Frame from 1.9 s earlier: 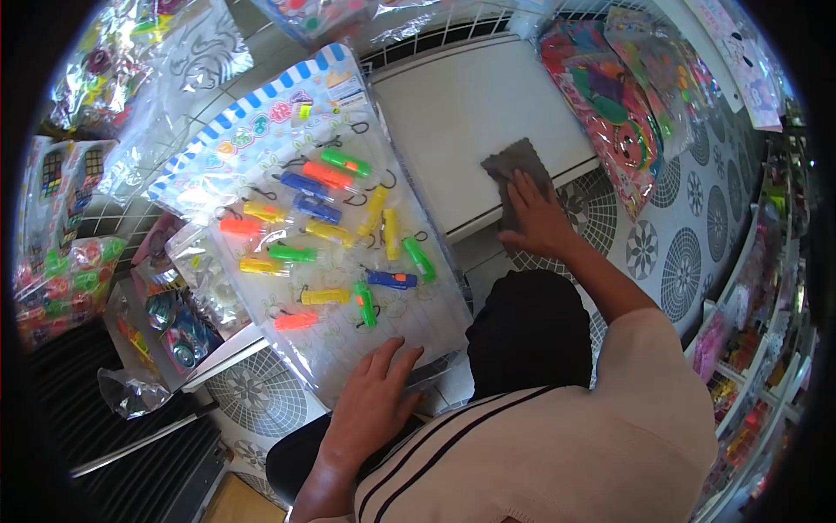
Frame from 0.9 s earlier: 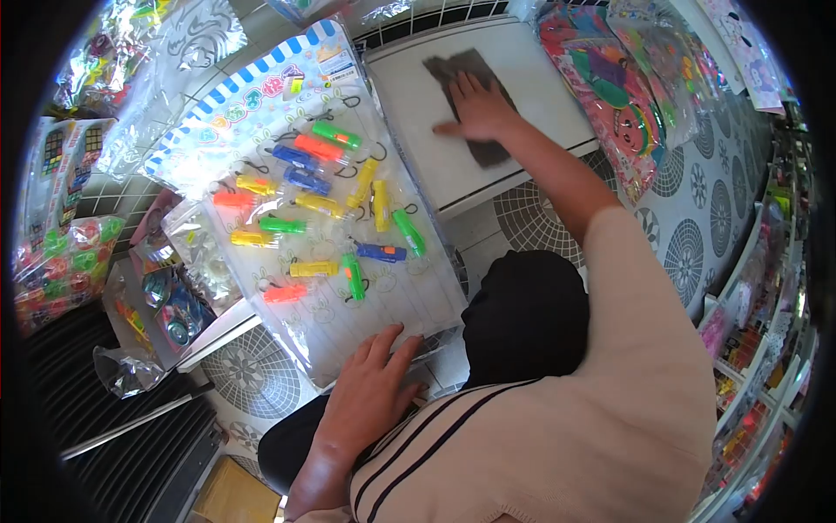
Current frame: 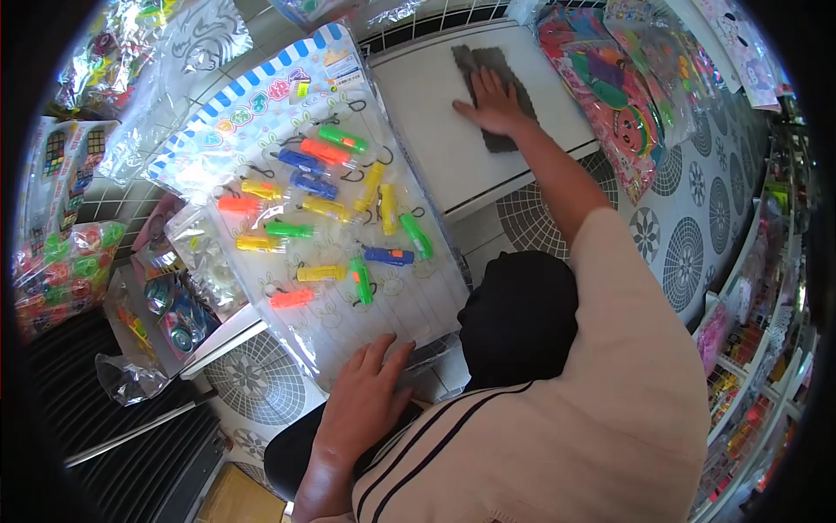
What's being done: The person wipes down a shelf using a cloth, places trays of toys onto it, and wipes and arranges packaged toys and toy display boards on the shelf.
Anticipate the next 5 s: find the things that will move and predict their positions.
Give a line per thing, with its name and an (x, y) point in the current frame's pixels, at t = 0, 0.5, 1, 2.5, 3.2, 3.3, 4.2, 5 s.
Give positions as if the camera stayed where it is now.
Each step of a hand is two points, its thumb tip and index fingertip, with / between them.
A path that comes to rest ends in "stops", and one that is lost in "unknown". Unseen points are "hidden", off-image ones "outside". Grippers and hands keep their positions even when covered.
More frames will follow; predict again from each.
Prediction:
grey cleaning cloth: (494, 94) (558, 132) (558, 114) (564, 146) (564, 117) (564, 123) (508, 148) (454, 164)
bagged display card of toy flashlights: (317, 207) (314, 215) (331, 209) (336, 219) (330, 228) (321, 234) (338, 213) (324, 225)
left hand: (409, 392)/(407, 345) (408, 411)/(403, 363) (424, 400)/(426, 350) (432, 408)/(436, 361) (435, 416)/(440, 367) (432, 426)/(438, 376) (432, 387)/(440, 340) (428, 416)/(435, 368)
right hand: (457, 107)/(477, 73) (520, 146)/(552, 119) (521, 112)/(555, 94) (536, 184)/(561, 148) (535, 164)/(567, 136) (532, 167)/(561, 137) (480, 212)/(503, 158) (450, 228)/(447, 178)

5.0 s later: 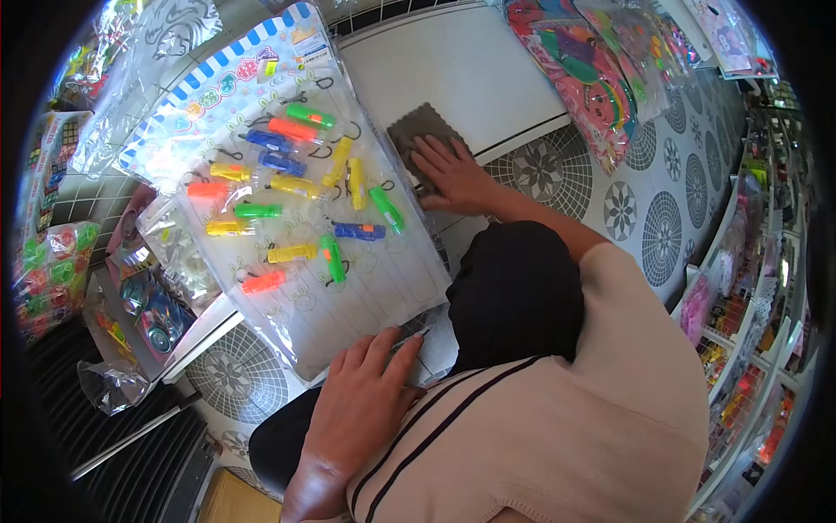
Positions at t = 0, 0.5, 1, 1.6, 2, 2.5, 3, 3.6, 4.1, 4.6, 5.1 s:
grey cleaning cloth: (423, 139) (516, 99) (460, 149) (405, 107) (291, 167) (154, 178) (396, 56) (346, 102) (300, 118) outside outside
bagged display card of toy flashlights: (290, 191) (300, 188) (272, 202) (275, 231) (282, 227) (270, 293) (233, 264) (220, 267) (182, 296) (84, 313) (151, 370)
yellow toy flashlight: (357, 183) (357, 183) (357, 183) (362, 170) (369, 199) (379, 239) (337, 219) (325, 220) (309, 233) (305, 283) (305, 283)
left hand: (411, 393)/(414, 339) (409, 380)/(409, 329) (337, 359)/(327, 303) (193, 205)/(174, 199) (187, 215)/(191, 211) (182, 207)/(191, 188) (135, 233)/(140, 215) (126, 237)/(132, 217) (80, 273)/(82, 254) unknown
right hand: (422, 202)/(417, 153) (493, 90)/(517, 67) (470, 178)/(461, 157) (340, 81)/(352, 72) (295, 172)/(274, 159) (199, 212)/(176, 216) (374, 28)/(365, 20) (314, 38)/(296, 76) (231, 111)/(224, 99) unknown

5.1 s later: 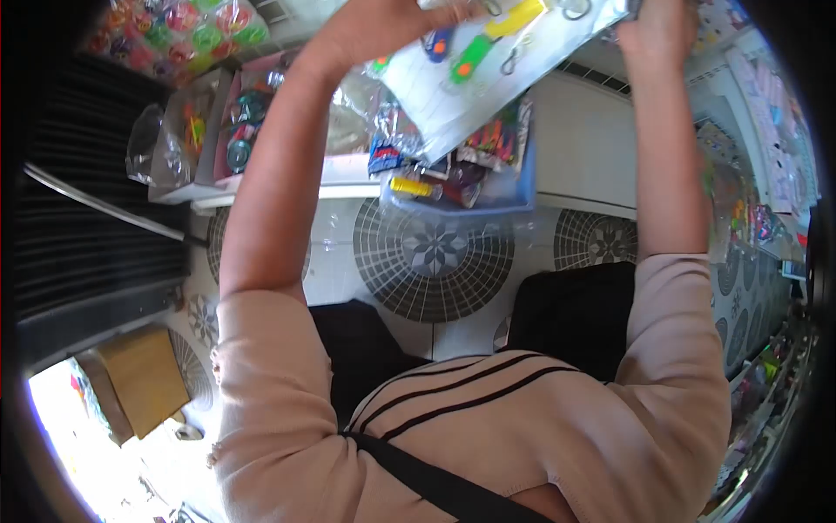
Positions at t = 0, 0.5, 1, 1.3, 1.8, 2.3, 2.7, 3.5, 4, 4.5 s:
grey cleaning cloth: (627, 13) (627, 85) (598, 146) (587, 159) (600, 167) (466, 158) (400, 193) (591, 34) (612, 4) (473, 41)
bagged display card of toy flashlights: (483, 46) (496, 76) (506, 98) (505, 106) (497, 123) (432, 126) (432, 113) (383, 121) (527, 81) (367, 119)
yellow toy flashlight: (414, 187) (414, 187) (414, 187) (414, 187) (414, 187) (414, 187) (414, 187) (414, 187) (415, 193) (277, 142)
left hand: (477, 4)/outside (343, 110)/(336, 106) (283, 314)/(271, 315) (320, 316)/(308, 302) (327, 248)/(329, 231) (355, 212)/(369, 201) (381, 201)/(395, 175) (259, 154)/(239, 125) (393, 199)/(408, 186) (250, 166)/(258, 136)

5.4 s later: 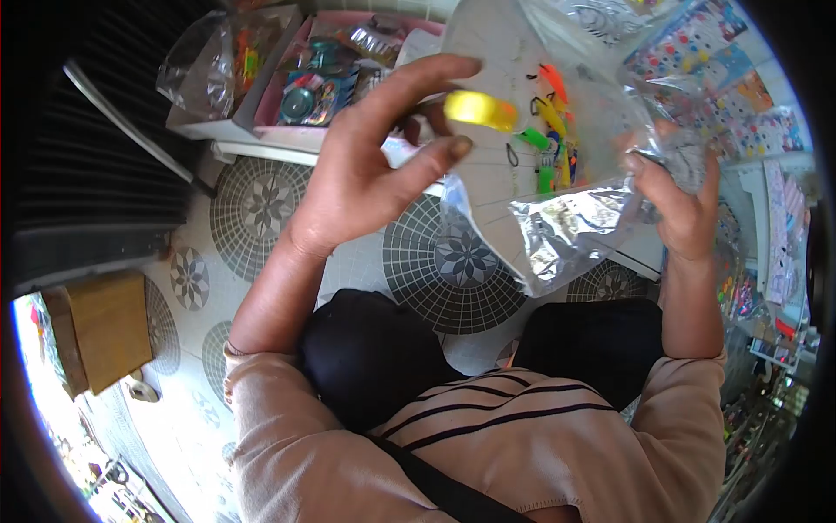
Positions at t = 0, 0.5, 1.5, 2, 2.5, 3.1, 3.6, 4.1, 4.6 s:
grey cleaning cloth: (679, 163) (702, 126) (661, 82) (678, 97) hidden hidden hidden hidden (764, 130)
bagged display card of toy flashlights: (555, 144) (604, 146) (576, 125) (588, 128) (550, 153) (545, 146) (602, 111) (600, 203) (717, 160)
left hand: (455, 154)/(458, 67) (293, 359)/(272, 346) (325, 341)/(319, 336) (328, 339)/(326, 333) (328, 338)/(316, 334) (318, 331)/(316, 328) (297, 175)/(290, 152) (706, 198)/(678, 35) (727, 77)/(703, 24)
right hand: (636, 162)/(634, 148) (701, 111)/(687, 99) (679, 48)/(656, 28) (683, 49)/(663, 53) (638, 128)/(638, 65) (653, 89)/(638, 49) (723, 38)/(696, 21) unknown

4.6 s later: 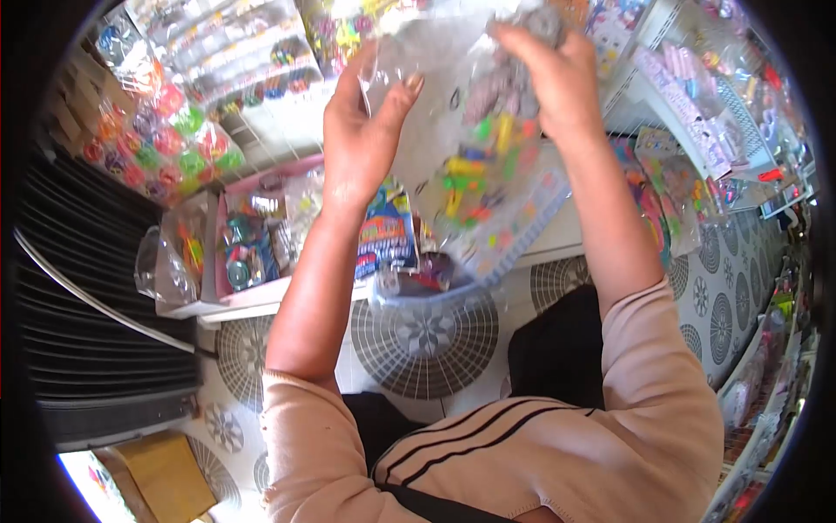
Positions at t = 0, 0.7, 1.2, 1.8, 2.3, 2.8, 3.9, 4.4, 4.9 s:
grey cleaning cloth: (512, 65) (565, 79) (564, 75) (585, 155) (591, 198) (576, 265) hidden hidden hidden
bagged display card of toy flashlights: (477, 150) (425, 156) (456, 159) (496, 174) (454, 176) (468, 193) (562, 234) (540, 225) (540, 225)
left hand: (418, 82)/(387, 53) (255, 75)/(262, 68) (348, 95)/(318, 53) (430, 149)/(433, 153) (396, 142)/(405, 147) (430, 151)/(448, 158) (525, 167)/(516, 159) (499, 156)/(499, 128) (431, 191)/(433, 167)
right hand: (496, 34)/(493, 29) (565, 62)/(546, 47) (529, 75)/(526, 51) (548, 65)/(562, 63) (575, 169)/(584, 173) (562, 241)/(567, 246) (593, 306)/(592, 301) (580, 305)/(580, 301) (596, 348)/(597, 344)

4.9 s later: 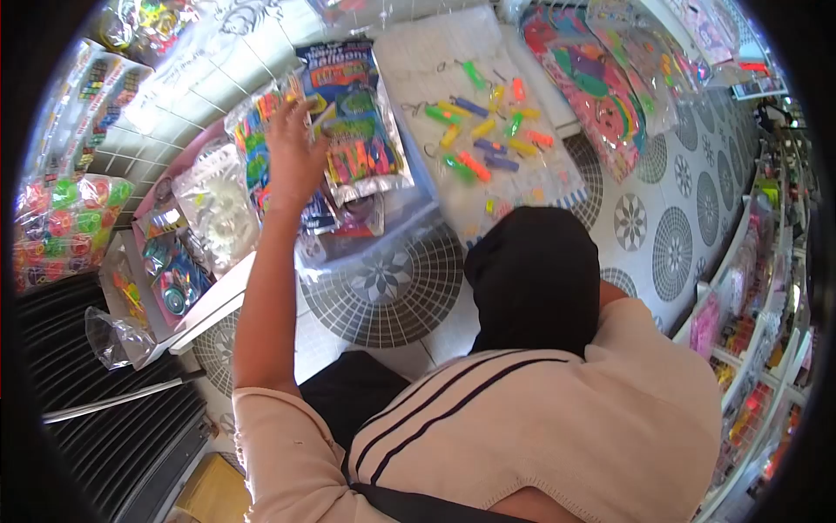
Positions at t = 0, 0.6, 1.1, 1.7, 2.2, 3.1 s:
grey cleaning cloth: hidden hidden hidden (521, 167) (522, 121) (519, 57)
bagged display card of toy flashlights: (477, 124) (477, 124) (477, 124) (469, 93) (476, 117) (472, 103)
left hand: (318, 130)/(310, 100) (271, 158)/(259, 137) (262, 155)/(252, 134) (265, 147)/(256, 128) (259, 149)/(249, 129) (482, 249)/(512, 201)
right hand: (579, 258)/(579, 250) (578, 274)/(580, 266) (566, 242)/(569, 232) (513, 141)/(517, 148) (564, 232)/(560, 225) (511, 35)/(519, 27)

